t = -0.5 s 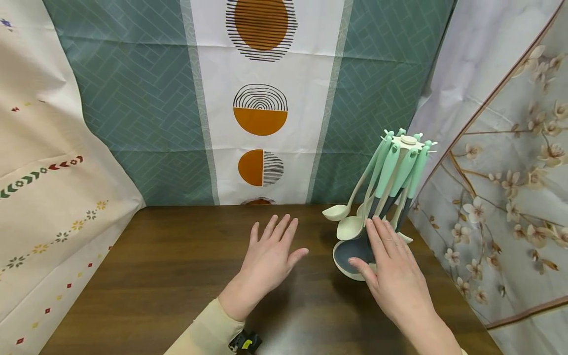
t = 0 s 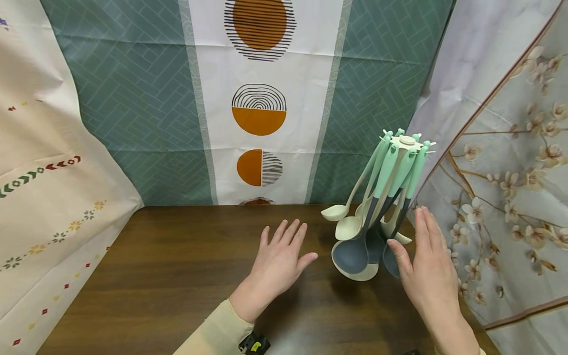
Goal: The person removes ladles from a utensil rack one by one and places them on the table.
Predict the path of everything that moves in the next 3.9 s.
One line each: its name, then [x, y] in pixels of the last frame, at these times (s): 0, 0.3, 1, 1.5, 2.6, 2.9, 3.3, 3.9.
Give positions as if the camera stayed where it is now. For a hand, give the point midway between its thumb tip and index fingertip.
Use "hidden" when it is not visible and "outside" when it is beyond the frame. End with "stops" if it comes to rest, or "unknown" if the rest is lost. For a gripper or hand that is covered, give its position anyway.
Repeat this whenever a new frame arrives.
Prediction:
white and mint utensil rack: [382, 204] [382, 204] [382, 204] [382, 204] [384, 205] [378, 204] [361, 205] [337, 204]
dark gray ladle with mint handle: [373, 208] [373, 208] [373, 208] [373, 208] [370, 207] [365, 206] [352, 206] [326, 207]
cream ladle with mint handle: [360, 180] [360, 180] [360, 180] [360, 180] [361, 181] [357, 183] [340, 182] [315, 184]
left hand: [309, 241] [306, 243] [323, 235] [347, 226] [365, 222] [362, 221] [347, 219] [323, 219]
right hand: [402, 225] [412, 214] [407, 207] [396, 206] [395, 209] [390, 207] [371, 207] [343, 205]

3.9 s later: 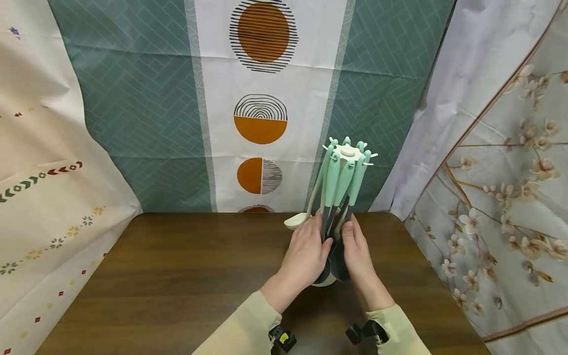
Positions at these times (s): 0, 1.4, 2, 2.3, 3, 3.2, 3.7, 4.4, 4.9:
white and mint utensil rack: [336, 212] [326, 210] stops
dark gray ladle with mint handle: [326, 215] [313, 212] [309, 212] stops
cream ladle with mint handle: [315, 191] [306, 195] [302, 197] stops
left hand: [323, 226] [313, 227] [309, 232] [307, 232] [303, 236] [303, 235] [301, 234] stops
right hand: [343, 213] [335, 214] [333, 231] stops

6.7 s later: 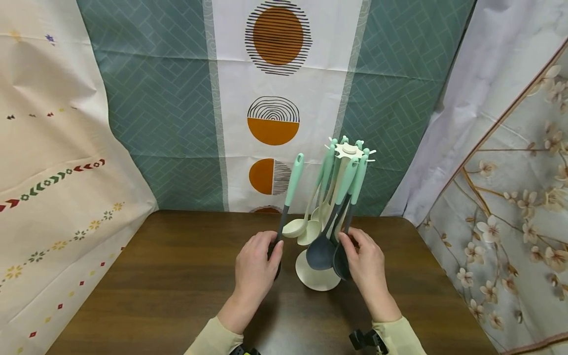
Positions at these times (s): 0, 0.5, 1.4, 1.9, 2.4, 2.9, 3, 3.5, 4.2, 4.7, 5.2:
dark gray ladle with mint handle: [285, 214] [267, 219] [250, 228] [236, 232] [223, 232] [208, 233] [206, 233] [193, 234] [171, 236] [161, 240] [153, 245]
left hand: [278, 241] [260, 249] [237, 257] [224, 260] [210, 261] [196, 262] [192, 262] [180, 263] [157, 265] [147, 270] [140, 276]

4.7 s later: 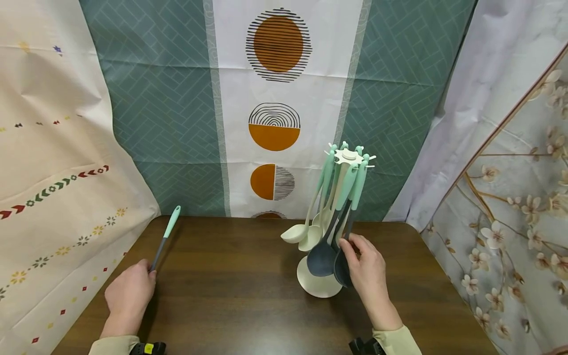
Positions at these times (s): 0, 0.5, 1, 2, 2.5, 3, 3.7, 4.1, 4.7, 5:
dark gray ladle with mint handle: [162, 245] [151, 250] [145, 253] [148, 257] [151, 258] [153, 259] stops
left hand: [148, 275] [141, 281] [136, 282] [136, 285] [135, 285] [135, 286] [146, 263] [167, 255] [207, 251] [228, 246]

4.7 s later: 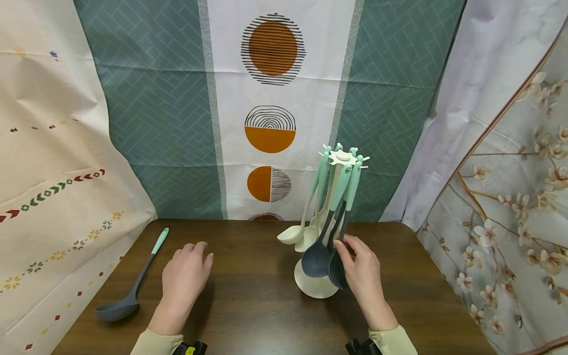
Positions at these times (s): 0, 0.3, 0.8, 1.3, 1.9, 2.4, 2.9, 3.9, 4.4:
left hand: [204, 253] [225, 248] [253, 244] [274, 240] [290, 232] [298, 218] [304, 216] stops

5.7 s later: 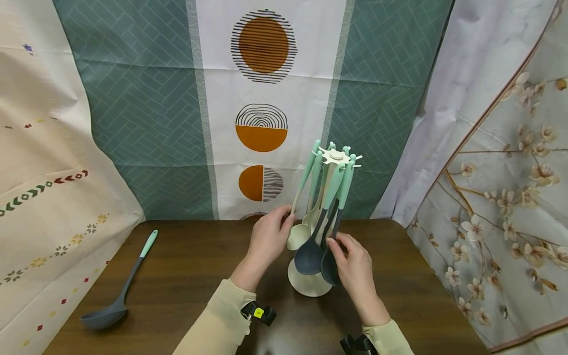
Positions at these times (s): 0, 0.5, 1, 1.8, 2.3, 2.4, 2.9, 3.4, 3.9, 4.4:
cream ladle with mint handle: [296, 200] [291, 201] [281, 210] [264, 218] [257, 222] [255, 223] [243, 231] [234, 237] [224, 245] [213, 250]
left hand: [292, 215] [289, 217] [279, 229] [262, 236] [254, 239] [253, 240] [239, 248] [230, 253] [220, 260] [209, 264]

